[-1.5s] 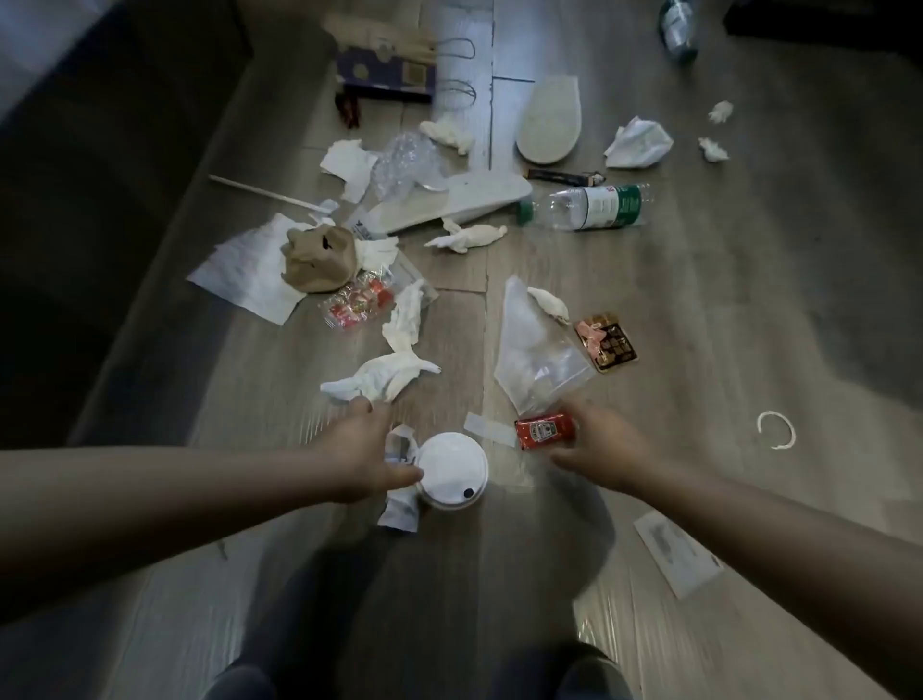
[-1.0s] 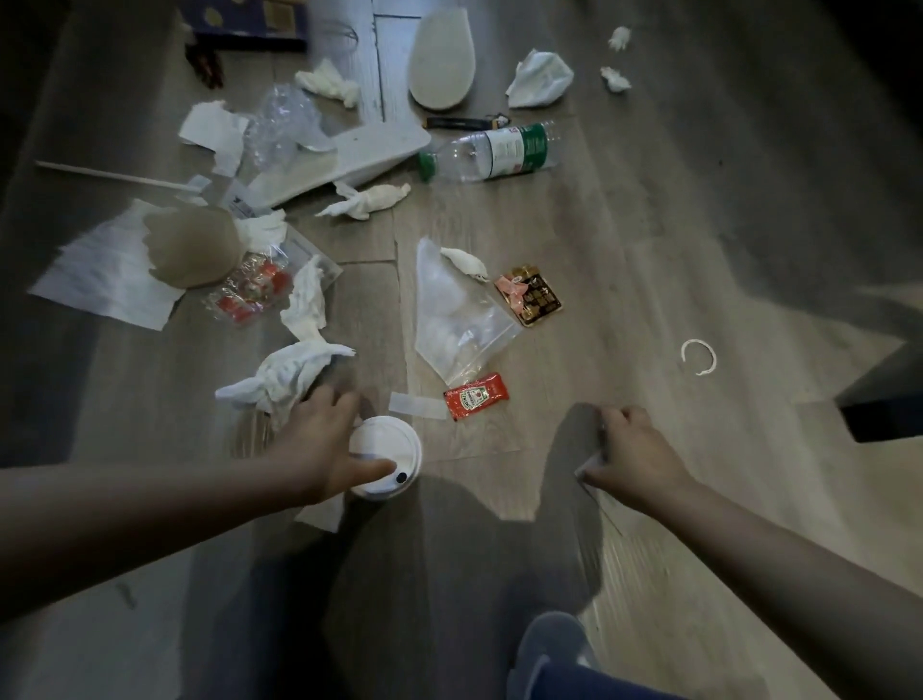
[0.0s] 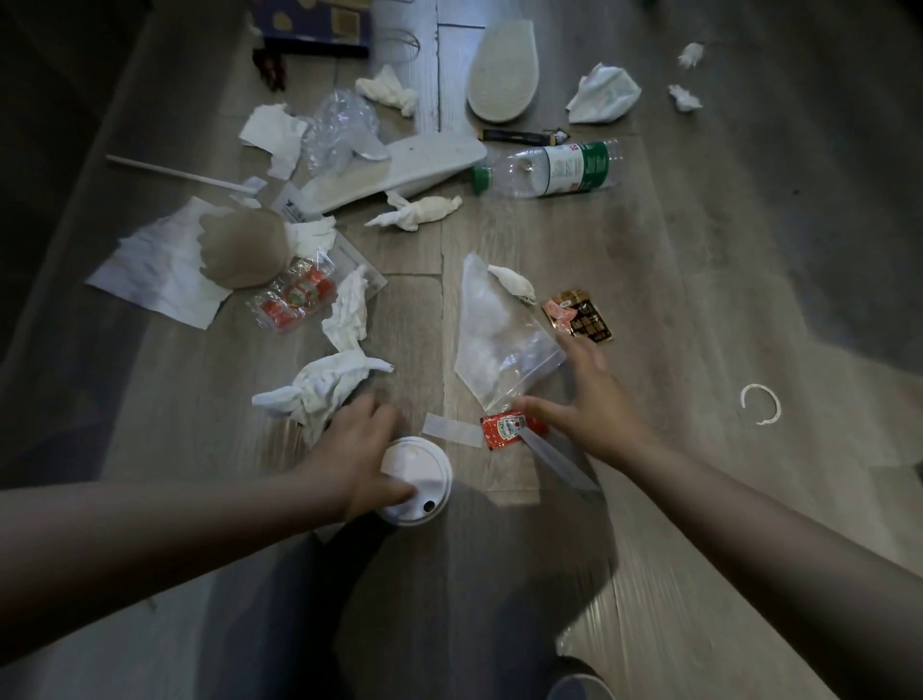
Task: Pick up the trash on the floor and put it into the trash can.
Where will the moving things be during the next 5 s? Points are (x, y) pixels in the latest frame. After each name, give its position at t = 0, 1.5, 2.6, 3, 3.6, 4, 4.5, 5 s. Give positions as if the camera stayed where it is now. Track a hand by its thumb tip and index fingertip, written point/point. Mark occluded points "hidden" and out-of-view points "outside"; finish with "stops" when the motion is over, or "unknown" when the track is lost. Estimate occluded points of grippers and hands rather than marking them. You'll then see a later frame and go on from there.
white cup lid with crumpled tissues: (412, 481) (322, 392) (391, 366) (399, 347) (395, 345) (387, 352) (389, 332) (307, 190)
translucent plastic bag with sauce packets: (500, 336) (497, 334) (546, 308) (563, 311) (543, 309) (541, 329) (548, 328) (557, 190)
left hand: (422, 488)/(404, 429) (345, 417)/(308, 311) (389, 399)/(392, 321) (409, 379)/(399, 298) (408, 374)/(391, 284) (401, 387)/(381, 292) (414, 359)/(383, 267) (363, 177)/(270, 101)
right hand: (509, 403)/(554, 323) (466, 440)/(502, 337) (544, 334)/(555, 342) (557, 312)/(604, 291) (544, 305)/(536, 260) (549, 321)/(566, 319) (572, 320)/(581, 319) (623, 156)/(627, 173)

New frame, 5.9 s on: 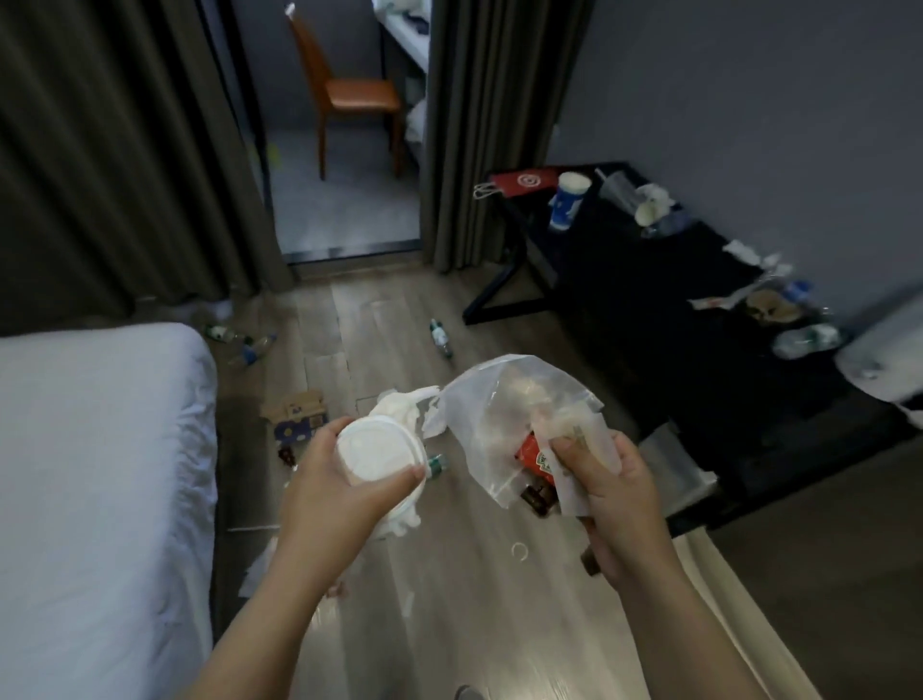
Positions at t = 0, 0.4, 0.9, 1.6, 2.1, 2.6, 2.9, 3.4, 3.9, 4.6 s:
white cup lid with crumpled tissues: (381, 456) (477, 447) outside hidden hidden hidden hidden hidden hidden hidden
translucent plastic bag with sauce packets: (522, 426) (632, 436) outside hidden hidden hidden hidden hidden hidden hidden
left hand: (425, 468)/(364, 415) (528, 484)/(469, 394) outside unknown
right hand: (556, 440)/(564, 427) (747, 531)/(744, 503) outside unknown

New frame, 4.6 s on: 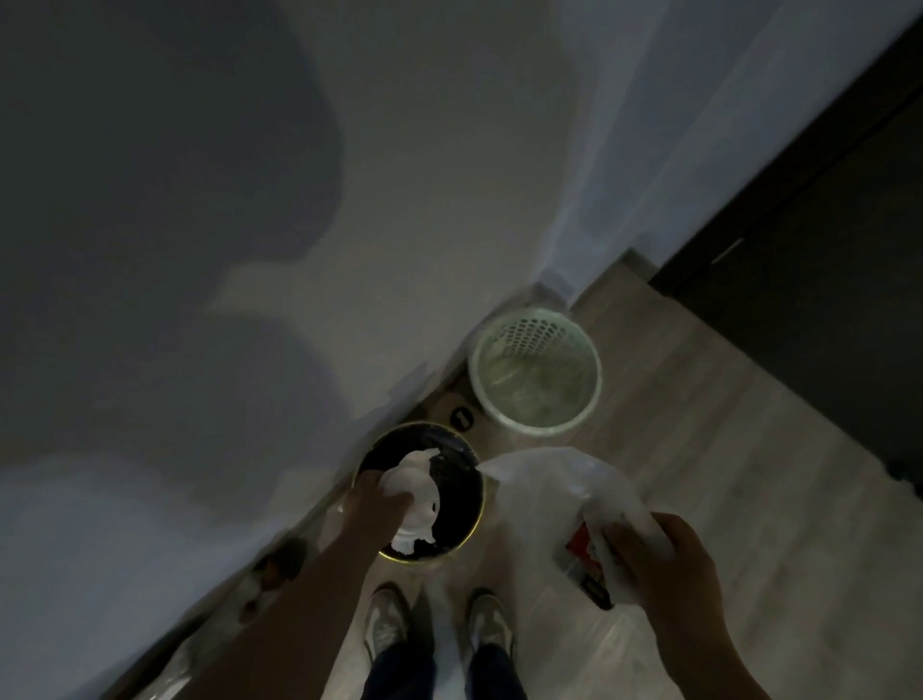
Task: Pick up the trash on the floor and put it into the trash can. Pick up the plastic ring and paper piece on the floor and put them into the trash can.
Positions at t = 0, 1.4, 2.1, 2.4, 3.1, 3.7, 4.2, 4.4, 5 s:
translucent plastic bag with sauce packets: (570, 512) (424, 489) (424, 489) hidden hidden hidden hidden hidden hidden
left hand: (410, 497)/(387, 479) (333, 540)/(332, 516) unknown
right hand: (610, 521)/(623, 527) (421, 516)/(423, 487) unknown

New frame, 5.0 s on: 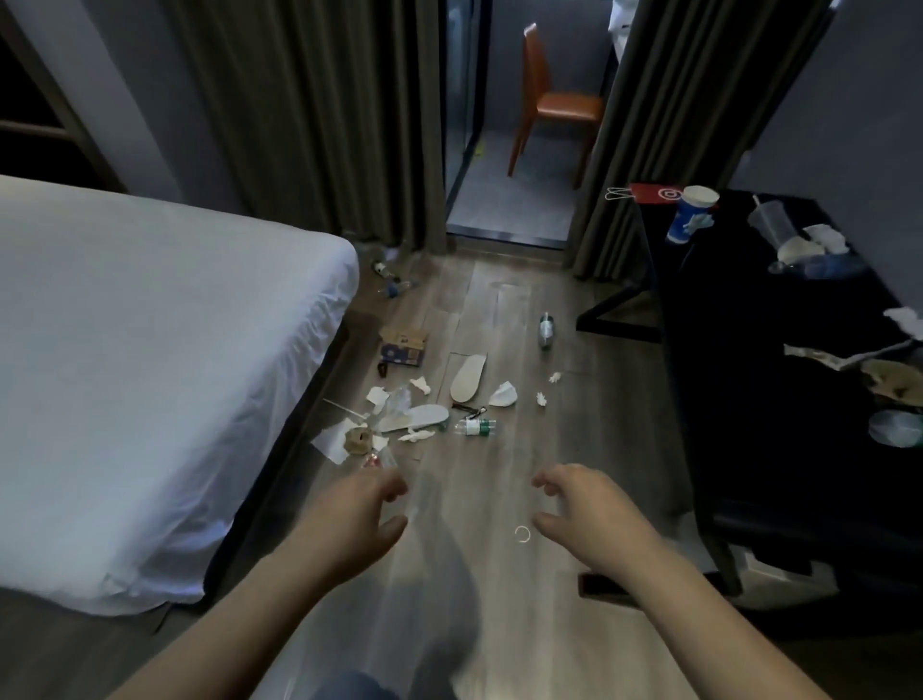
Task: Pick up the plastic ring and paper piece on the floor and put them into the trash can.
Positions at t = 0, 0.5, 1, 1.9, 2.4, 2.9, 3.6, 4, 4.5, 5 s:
white plastic ring: (522, 534) (522, 534) (522, 534) (522, 534) (522, 534) (515, 529) (470, 481) (463, 478) (435, 473) (429, 472)
small white paper strip: (411, 515) (411, 515) (411, 515) (411, 515) (411, 515) (411, 515) hidden hidden (404, 495) (409, 498)
left hand: (416, 509)/(418, 481) (388, 374)/(392, 368) (434, 369)/(438, 362) (441, 476)/(446, 471) (428, 494)/(436, 488) (428, 504)/(436, 502) (427, 510)/(429, 506) (416, 495)/(416, 494) (408, 487)/(404, 480) (408, 493)/(408, 490)
right hand: (534, 513)/(529, 476) (480, 402)/(486, 386) (515, 396)/(521, 386) (493, 491)/(495, 486) (513, 515)/(514, 508) (515, 522)/(517, 520) (476, 477)/(476, 478) (469, 475)/(469, 475) (442, 471)/(441, 473) (437, 471)/(436, 474)

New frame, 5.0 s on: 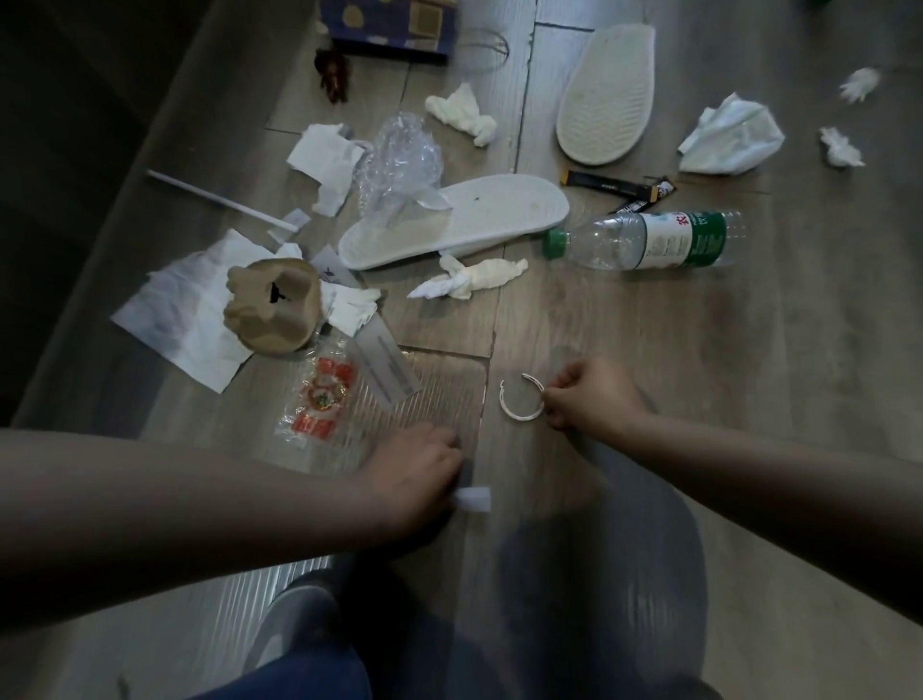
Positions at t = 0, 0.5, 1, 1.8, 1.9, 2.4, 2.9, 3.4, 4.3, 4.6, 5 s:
white plastic ring: (522, 397) (452, 410) (483, 443) (493, 467) (491, 464) (489, 454) (489, 454) (520, 460) (487, 351) (451, 359) (403, 371)
small white paper strip: (470, 499) (467, 411) (465, 424) (457, 439) (456, 442) (450, 452) (460, 456) (514, 467) (492, 363) (494, 284) (424, 324)
twisted white tissue: (469, 277) (469, 277) (469, 277) (469, 277) (469, 277) (469, 277) (469, 277) (469, 277) (469, 277) (500, 259) (465, 271)
left hand: (466, 486)/(463, 464) (463, 411)/(451, 407) (447, 422)/(444, 420) (494, 464)/(521, 433) (496, 456)/(513, 430) (463, 466)/(460, 419) (457, 441)/(455, 420) (509, 461)/(506, 449) (481, 366)/(471, 361) (485, 290)/(474, 281) (465, 323)/(459, 269)
right hand: (553, 395)/(551, 406) (552, 390)/(538, 364) (568, 406)/(555, 389) (574, 415)/(561, 395) (579, 415)/(564, 397) (567, 410)/(553, 395) (564, 413)/(553, 395) (569, 414)/(560, 391) (584, 380)/(575, 362) (574, 374)/(569, 357) (574, 375)/(567, 357)

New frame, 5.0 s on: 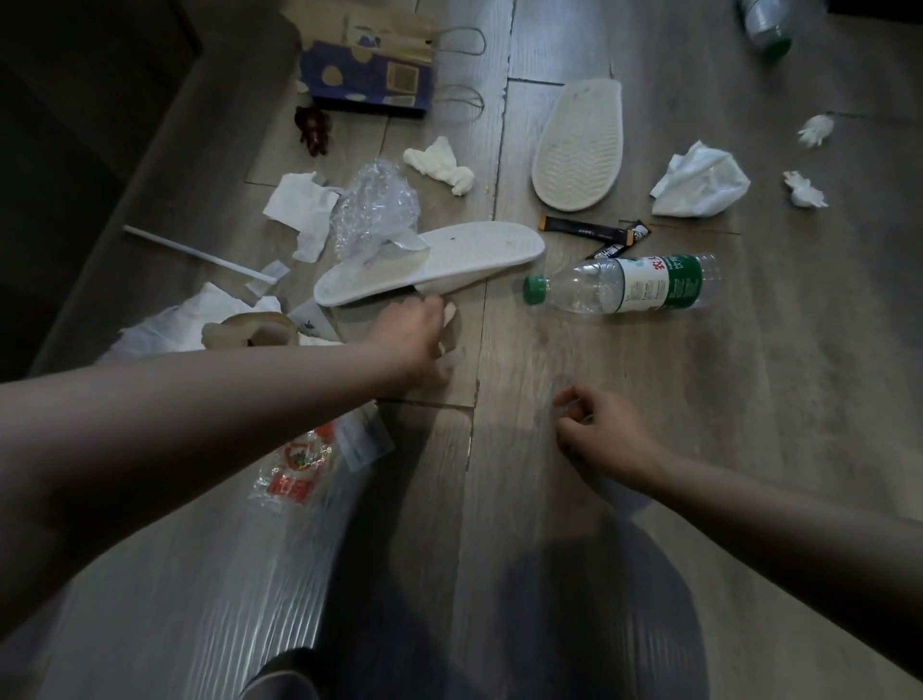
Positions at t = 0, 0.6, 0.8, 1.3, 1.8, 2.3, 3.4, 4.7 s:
white plastic ring: (384, 425) (308, 446) (297, 490) (308, 493) hidden hidden hidden hidden
small white paper strip: (405, 376) (299, 440) (292, 487) hidden hidden hidden hidden hidden
twisted white tissue: (446, 318) (279, 437) (278, 443) (290, 484) (320, 519) (328, 509) (385, 460) hidden
clear wrapper with red print: (298, 462) (298, 462) (298, 462) (169, 575) (228, 568) (283, 562) (361, 472) hidden
flat white printed sachet: (362, 434) (362, 434) (362, 434) (362, 434) (362, 434) (362, 434) (435, 369) hidden
clear water bottle with green cap and label: (626, 284) (626, 284) (626, 284) (626, 284) (626, 284) (626, 284) (626, 310) hidden
left hand: (447, 372)/(439, 317) (316, 451)/(287, 403) (299, 449)/(234, 414) (269, 513)/(214, 467) (346, 473)/(266, 386) (338, 465)/(321, 411) (426, 414)/(414, 375) unknown
right hand: (559, 422)/(552, 403) (512, 436)/(503, 420) (499, 439)/(491, 422) (487, 437)/(477, 422) (496, 439)/(488, 424) (504, 438)/(492, 422) (582, 333)/(588, 274) unknown

